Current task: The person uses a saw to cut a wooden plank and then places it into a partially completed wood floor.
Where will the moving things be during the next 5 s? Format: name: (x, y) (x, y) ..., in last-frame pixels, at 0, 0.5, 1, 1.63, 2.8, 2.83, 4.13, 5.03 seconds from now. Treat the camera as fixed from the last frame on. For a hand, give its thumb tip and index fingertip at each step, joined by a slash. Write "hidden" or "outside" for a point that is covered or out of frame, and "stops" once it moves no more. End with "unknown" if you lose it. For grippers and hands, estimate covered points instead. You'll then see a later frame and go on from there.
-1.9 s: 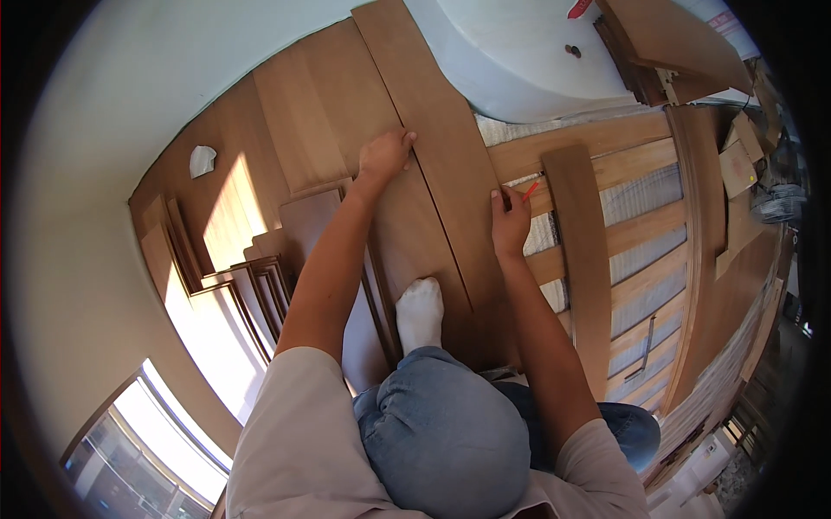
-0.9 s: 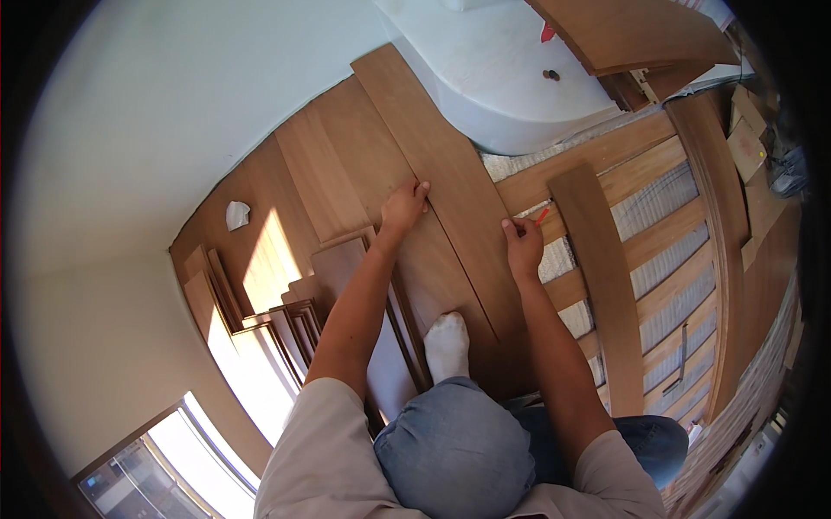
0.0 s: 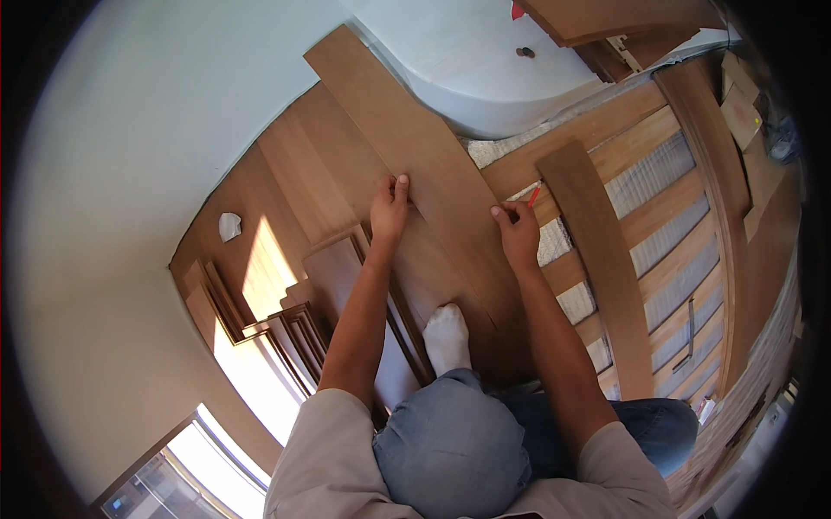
brown floor plank with curved cutout: (434, 175) (395, 174) (427, 176) (437, 166) (451, 197) (452, 199) (463, 205) (458, 209)
red pencil: (534, 197) (539, 224) (532, 207) (536, 193) (534, 194) (532, 197) (534, 195) (522, 189)
left hand: (407, 178)/(403, 191) (367, 175)/(392, 160) (402, 178)/(398, 180) (418, 171)/(394, 160) (412, 180)/(395, 166) (413, 181)/(396, 166) (421, 178)/(401, 162) (416, 174)/(396, 156)
right hand: (494, 208)/(504, 205) (475, 245)/(492, 232) (481, 219)/(491, 212) (493, 207)/(502, 202) (492, 207)/(500, 201) (492, 207)/(501, 202) (494, 204)/(503, 200) (485, 198)/(498, 194)

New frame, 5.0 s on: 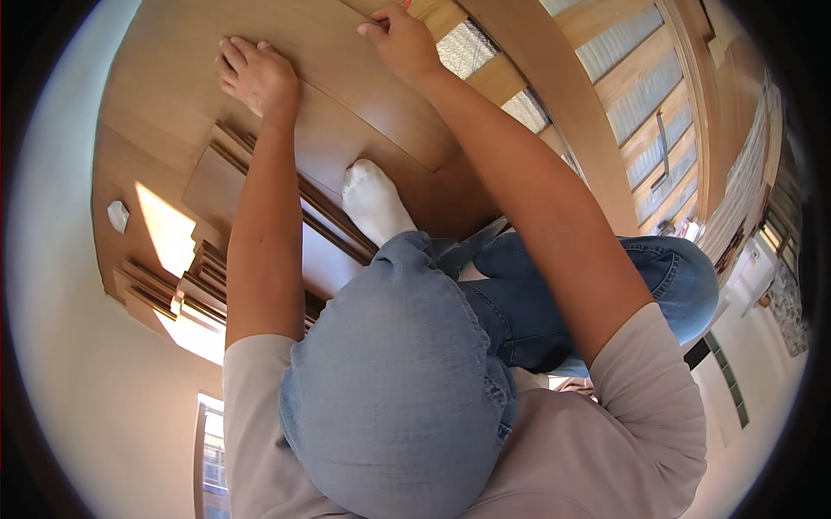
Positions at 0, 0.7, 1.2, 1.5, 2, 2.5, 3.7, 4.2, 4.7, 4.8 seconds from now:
brown floor plank with curved cutout: (331, 54) (301, 65) (297, 60) (309, 54) (311, 46) (320, 44) (310, 35) (290, 40) hidden hidden
red pencil: (406, 4) outside (376, 0) (395, 9) (410, 25) (419, 21) (431, 25) (461, 7) hidden (781, 271)
left hand: (265, 41)/(236, 36) (243, 51)/(216, 47) (243, 56)/(211, 49) (252, 54)/(220, 47) (261, 56)/(228, 48) (272, 49)/(239, 41) (277, 50)/(250, 36) (199, 70)/(230, 36) unknown
right hand: (359, 28)/(377, 20) (340, 30)/(354, 25) (338, 32)/(353, 28) (350, 34)/(368, 34) (358, 38)/(379, 51) (370, 33)/(391, 45) (374, 37)/(394, 43) (387, 34)/(409, 35) unknown

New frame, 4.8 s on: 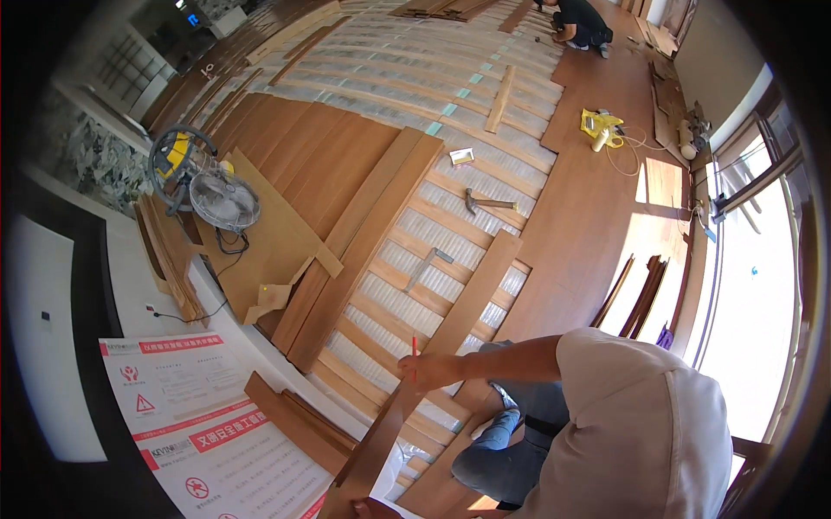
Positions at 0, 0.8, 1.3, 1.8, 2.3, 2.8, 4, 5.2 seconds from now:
brown floor plank with curved cutout: (373, 448) (424, 212) (546, 184) (576, 100) (575, 59) (574, 30) (612, 12) outside
left hand: (356, 500)/(354, 496) (417, 211)/(416, 232) (531, 176)/(540, 200) (573, 101)/(583, 116) (574, 58)/(581, 68) (570, 27)/(574, 33) (610, 9)/(613, 15) outside
right hand: (418, 388)/(405, 369) (680, 306)/(674, 317) (682, 282)/(677, 290) (676, 207)/(674, 214) (679, 82)/(679, 86) (659, 104)/(658, 107) (665, 59)/(665, 61) outside

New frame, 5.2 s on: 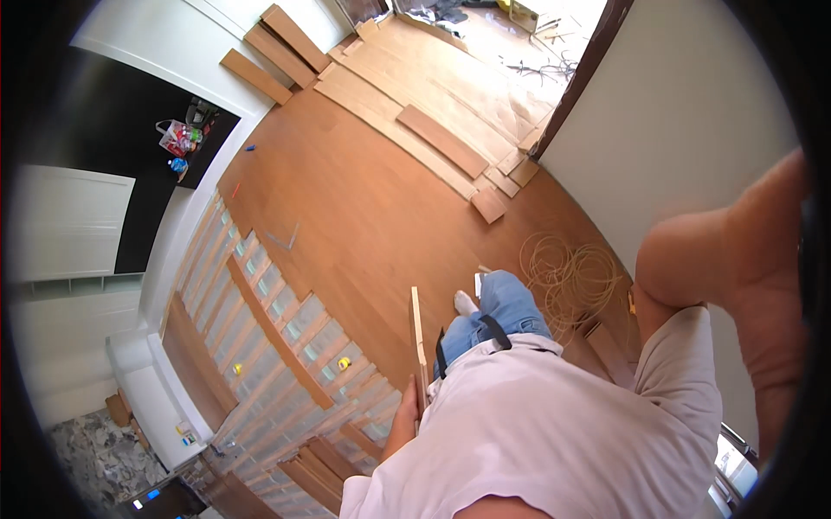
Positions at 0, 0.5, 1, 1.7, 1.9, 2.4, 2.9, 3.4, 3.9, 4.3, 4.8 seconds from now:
brown floor plank with curved cutout: (421, 363) (370, 257) (338, 158) outside outside outside outside outside outside (536, 1) outside
left hand: (407, 374)/(426, 378) (366, 259)/(383, 269) (328, 163)/(342, 175) outside/(402, 0) outside outside outside outside outside stops

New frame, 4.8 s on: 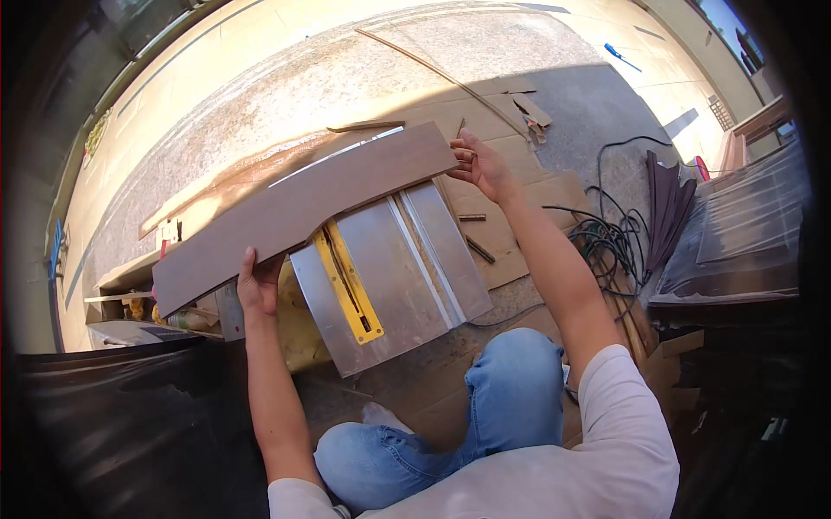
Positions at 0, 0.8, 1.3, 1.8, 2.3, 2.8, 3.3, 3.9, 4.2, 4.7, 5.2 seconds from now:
brown floor plank with curved cutout: (309, 201) (300, 212) (298, 215) (296, 223) (291, 232) (292, 231) (304, 219) (304, 216) (288, 231) (294, 232) (307, 218)
left hand: (250, 250)/(256, 238) (277, 237)/(274, 233) (283, 240)/(275, 237) (276, 249)/(272, 243) (261, 262)/(261, 254) (263, 263)/(261, 253) (276, 250)/(270, 242) (278, 245)/(273, 239) (256, 264)/(257, 255) (265, 266)/(262, 256) (277, 249)/(273, 241)
right hand: (467, 133)/(452, 143) (471, 165)/(462, 166) (474, 162)/(465, 162) (471, 171)/(463, 173) (455, 182)/(454, 179) (459, 180)/(455, 178) (472, 172)/(467, 171) (473, 170)/(468, 171) (450, 182)/(449, 180) (458, 179)/(455, 179) (475, 169)/(471, 171)

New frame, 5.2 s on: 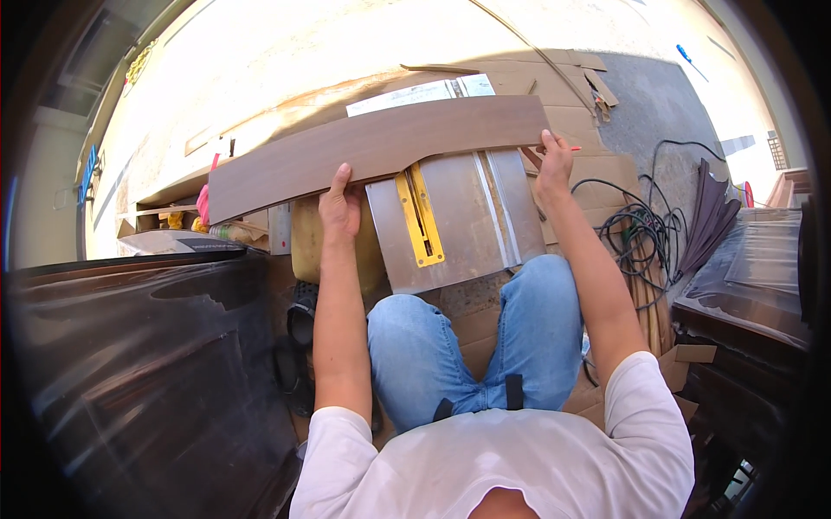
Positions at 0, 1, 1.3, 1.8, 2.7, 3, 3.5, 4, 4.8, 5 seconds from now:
brown floor plank with curved cutout: (380, 143) (358, 161) (361, 159) (374, 147) (376, 150) (369, 152) (359, 160) (367, 152) (377, 143) (375, 148)
red pencil: (571, 148) (550, 146) (556, 146) (570, 147) (569, 148) (564, 150) (554, 144) (565, 148) (576, 145) (575, 148)
left hand: (347, 167)/(341, 160) (321, 189)/(323, 178) (324, 186)/(322, 176) (345, 170)/(341, 161) (345, 174)/(341, 167) (341, 178)/(338, 171) (325, 190)/(323, 179) (339, 180)/(336, 171) (353, 165)/(348, 157) (350, 171)/(345, 163)
right hand: (545, 131)/(540, 132) (519, 138)/(518, 139) (524, 135)/(521, 136) (545, 130)/(540, 134) (544, 130)/(539, 133) (541, 134)/(537, 136) (527, 134)/(522, 135) (537, 131)/(532, 134) (551, 126)/(545, 129) (549, 129)/(544, 132)

